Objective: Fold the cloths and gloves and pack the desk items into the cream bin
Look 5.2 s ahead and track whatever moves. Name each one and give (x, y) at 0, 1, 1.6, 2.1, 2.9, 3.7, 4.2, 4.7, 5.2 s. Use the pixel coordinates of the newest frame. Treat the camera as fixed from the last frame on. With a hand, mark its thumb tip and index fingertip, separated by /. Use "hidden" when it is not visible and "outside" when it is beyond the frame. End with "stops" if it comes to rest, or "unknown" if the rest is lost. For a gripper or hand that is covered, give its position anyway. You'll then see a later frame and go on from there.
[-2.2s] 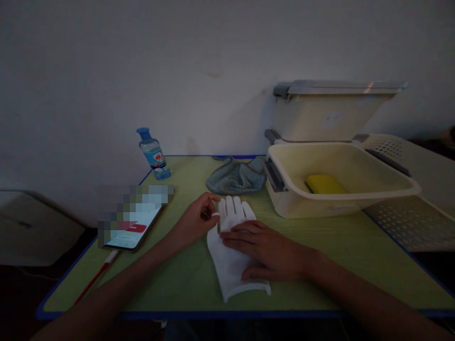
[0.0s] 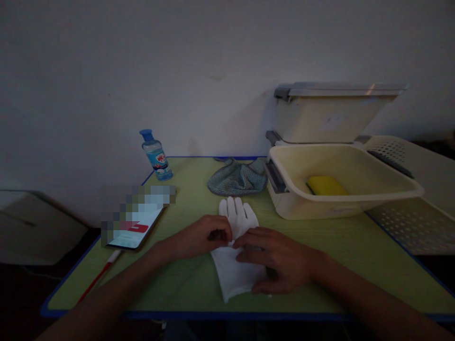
white fabric gloves: (232, 254) (235, 252) (238, 253) (237, 257) (240, 243) (244, 248) (239, 238) stops
left hand: (228, 241)/(230, 246) (231, 240)/(231, 247) (211, 267)/(230, 244) (219, 251)/(231, 254) (229, 249)/(217, 256) (232, 254)/(229, 254) (229, 236)/(233, 231) (229, 226)/(231, 221) (222, 227)/(226, 210)
right hand: (254, 294)/(237, 262) (258, 264)/(240, 261) (255, 253)/(240, 249) (256, 262)/(240, 257) (255, 236)/(248, 214) (258, 240)/(253, 238) (248, 220)/(246, 217) (246, 214)/(243, 212) (244, 216)/(239, 213)

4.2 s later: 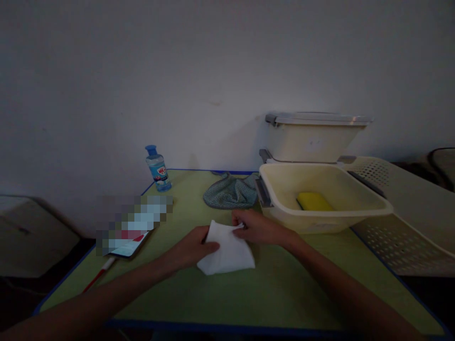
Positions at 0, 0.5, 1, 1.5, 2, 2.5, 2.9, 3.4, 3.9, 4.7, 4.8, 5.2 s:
white fabric gloves: (228, 250) (228, 246) (227, 249) (237, 246) (240, 250) (240, 249) (242, 252) (242, 252) (239, 250) (232, 245) (232, 242) (233, 237)
left hand: (219, 247)/(223, 243) (220, 238)/(222, 233) (213, 238)/(218, 222) (228, 248)/(233, 233) (238, 262)/(240, 230) (238, 262)/(241, 230) (240, 266)/(244, 234) (241, 270)/(242, 236) (239, 268)/(241, 229) (231, 257)/(240, 231) (226, 251)/(239, 228) (229, 237)/(230, 235)
right hand: (239, 232)/(236, 229) (237, 227)/(235, 224) (235, 229)/(231, 225) (236, 223)/(238, 217) (242, 229)/(239, 220) (245, 228)/(242, 221) (247, 230)/(243, 222) (247, 224)/(238, 222) (243, 228)/(237, 231) (242, 249)/(230, 246) (243, 241)/(232, 237) (246, 218)/(241, 217)

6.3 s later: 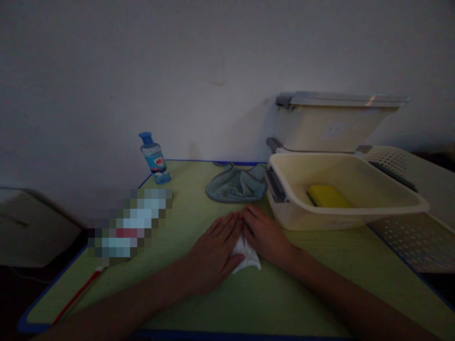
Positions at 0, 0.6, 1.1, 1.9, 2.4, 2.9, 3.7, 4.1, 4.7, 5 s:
white fabric gloves: (244, 250) (223, 246) (222, 241) stops
left hand: (243, 255)/(244, 223) (215, 208)/(225, 209) (219, 208)/(227, 215) (221, 210)/(229, 218) (222, 212)/(229, 220) (223, 213)/(229, 222) (225, 215)/(229, 223) stops
right hand: (243, 224)/(240, 223) (232, 250)/(231, 253) (223, 268)/(225, 263) (231, 272)/(228, 269) (229, 271)/(227, 268) (230, 268)/(228, 267) (228, 264)/(225, 263) (227, 265)/(224, 262) (227, 266)/(225, 263) (228, 261)/(226, 260)

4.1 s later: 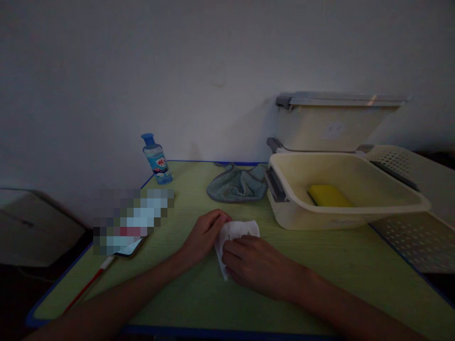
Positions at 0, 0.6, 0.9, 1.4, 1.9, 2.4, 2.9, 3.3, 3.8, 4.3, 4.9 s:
white fabric gloves: (225, 240) (226, 238) (225, 239) (224, 240) (225, 240) (226, 254) (237, 255) (238, 253) (240, 262) stops
left hand: (227, 215)/(231, 223) (228, 215)/(230, 224) (227, 216)/(230, 224) (227, 215)/(231, 223) (228, 215)/(230, 224) (233, 236)/(240, 220) (235, 240)/(241, 218) (238, 251)/(241, 244) (237, 268)/(242, 264) (233, 267)/(240, 266) (237, 269)/(245, 268)
right hand: (228, 264)/(226, 261) (228, 265)/(226, 262) (229, 259)/(227, 259) (228, 271)/(228, 263) (229, 258)/(226, 258) (235, 266)/(229, 266) (247, 256)/(243, 260) (251, 266)/(244, 264) (254, 268)/(249, 270) (257, 268)/(252, 270) (253, 266)/(252, 269)

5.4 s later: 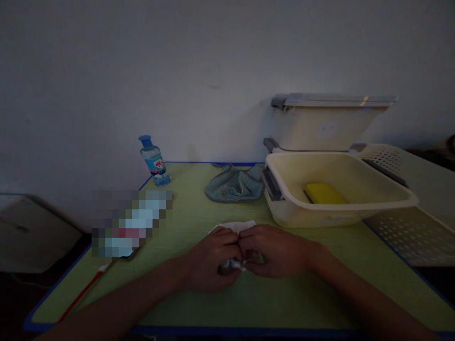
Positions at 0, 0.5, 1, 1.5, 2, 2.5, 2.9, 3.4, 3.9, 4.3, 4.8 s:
white fabric gloves: (238, 263) (239, 262) (241, 262) (241, 251) (241, 249) (235, 247) (235, 250) (238, 252) (241, 254) (242, 250) (240, 248)
left hand: (237, 266)/(243, 265) (238, 265)/(244, 264) (236, 265)/(243, 266) (237, 267)/(239, 271) (238, 270)/(241, 270) (240, 255)/(241, 225) (240, 262)/(242, 225) (237, 266)/(245, 245) (235, 265)/(242, 247) (241, 266)/(240, 246) (236, 251)/(235, 244)
right hand: (250, 264)/(249, 267) (252, 264)/(249, 266) (255, 265)/(251, 267) (255, 274)/(248, 263) (255, 266)/(251, 265) (243, 260)/(245, 261) (249, 273)/(245, 259) (254, 268)/(247, 262) (252, 259)/(254, 258) (249, 238)/(249, 242) (245, 238)/(240, 242)

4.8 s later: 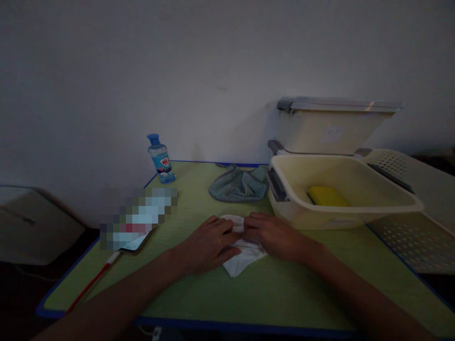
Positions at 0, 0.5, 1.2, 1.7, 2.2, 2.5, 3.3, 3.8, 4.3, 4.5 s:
white fabric gloves: (243, 247) (240, 248) (238, 249) (240, 246) (240, 246) (239, 245) (240, 244) (244, 232) stops
left hand: (240, 249)/(239, 243) (238, 241)/(237, 245) (236, 238)/(236, 243) (237, 240)/(240, 240) (238, 239)/(240, 241) (243, 266)/(242, 239) (237, 249)/(246, 237) (233, 240)/(242, 234) (238, 230)/(242, 229) (238, 230)/(240, 230)
right hand: (249, 237)/(244, 241) (246, 244)/(246, 244) (249, 244)/(241, 242) (253, 261)/(241, 246) (253, 251)/(240, 244) (251, 247)/(240, 242) (254, 244)/(243, 242) (254, 238)/(247, 237) (252, 231)/(249, 232) (251, 229)/(251, 233)

